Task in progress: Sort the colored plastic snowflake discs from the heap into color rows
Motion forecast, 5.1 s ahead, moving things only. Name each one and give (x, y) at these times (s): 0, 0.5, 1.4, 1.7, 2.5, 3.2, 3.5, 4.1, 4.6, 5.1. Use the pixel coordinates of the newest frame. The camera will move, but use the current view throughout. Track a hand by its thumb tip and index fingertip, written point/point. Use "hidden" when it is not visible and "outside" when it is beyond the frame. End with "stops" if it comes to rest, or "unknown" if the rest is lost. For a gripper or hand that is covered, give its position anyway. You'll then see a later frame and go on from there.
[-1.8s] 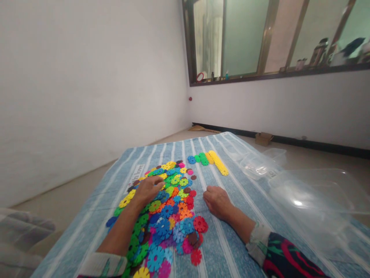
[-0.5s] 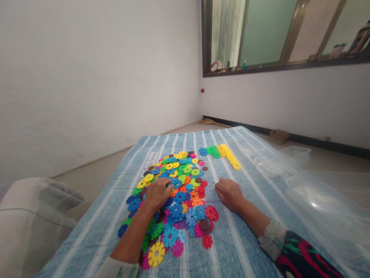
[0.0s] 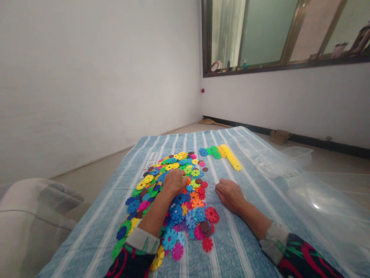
small yellow snowflake disc: hidden hidden hidden hidden hidden hidden hidden hidden (205, 197) (223, 161)
left hand: (185, 178)/(184, 181) (188, 173)/(187, 173) (182, 170)/(182, 171) (181, 174)/(182, 175) (180, 190)/(184, 188) (157, 189)/(157, 194) unknown
right hand: (218, 189)/(219, 193) (217, 189)/(219, 192) (217, 188)/(219, 193) (217, 189)/(220, 194) (218, 192)/(221, 196) (218, 192)/(222, 197) (219, 192)/(222, 197) (218, 191)/(219, 196) (206, 200)/(202, 201) (225, 161)/(223, 163)

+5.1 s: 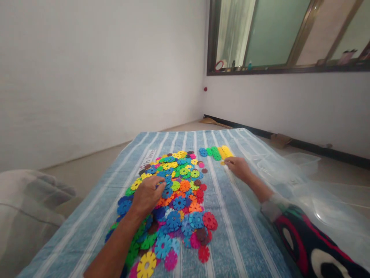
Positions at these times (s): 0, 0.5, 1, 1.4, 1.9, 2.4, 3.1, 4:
small yellow snowflake disc: (223, 163) (225, 155) (227, 156) hidden hidden hidden hidden hidden
small yellow snowflake disc: hidden hidden hidden hidden (158, 190) (160, 189) (187, 181) (225, 156)
left hand: (166, 183)/(167, 184) (152, 184)/(153, 183) (150, 186)/(151, 185) (158, 190)/(158, 190) (156, 190)/(159, 192) (160, 187)/(156, 193) (171, 182)/(175, 185) (173, 185)/(175, 185)
right hand: (226, 163)/(224, 166) (229, 156)/(227, 158) (228, 156)/(227, 157) (210, 176)/(210, 177) (203, 186)/(206, 190) (204, 186)/(206, 189) (189, 183)/(187, 181) (227, 156)/(226, 158)

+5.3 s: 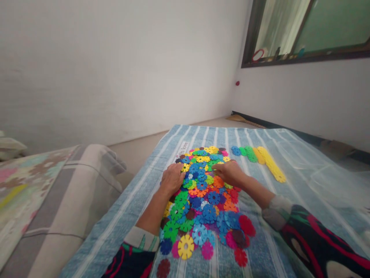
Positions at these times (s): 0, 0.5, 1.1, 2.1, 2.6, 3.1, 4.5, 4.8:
small yellow snowflake disc: hidden hidden hidden (204, 166) (263, 155) (262, 156) hidden hidden
left hand: (184, 173)/(185, 167) (184, 175)/(189, 170) (189, 175)/(192, 167) (195, 170)/(196, 165) (189, 167)/(190, 165) (189, 168)/(190, 166) (185, 168)/(185, 165) (177, 168)/(179, 167)
right hand: (216, 172)/(214, 171) (194, 174)/(197, 173) (201, 179)/(204, 180) (208, 167)/(207, 169) (269, 157)/(266, 159) (266, 157)/(263, 155) (259, 160)/(255, 158) (242, 182)/(238, 184)

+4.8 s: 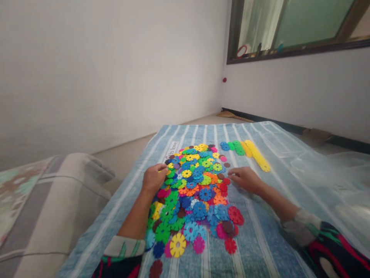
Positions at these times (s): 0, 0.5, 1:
left hand: (166, 170)/(168, 168) (163, 177)/(165, 177) (156, 187)/(160, 187)
right hand: (231, 176)/(227, 179) (232, 185)/(228, 184) (235, 185)/(232, 184)

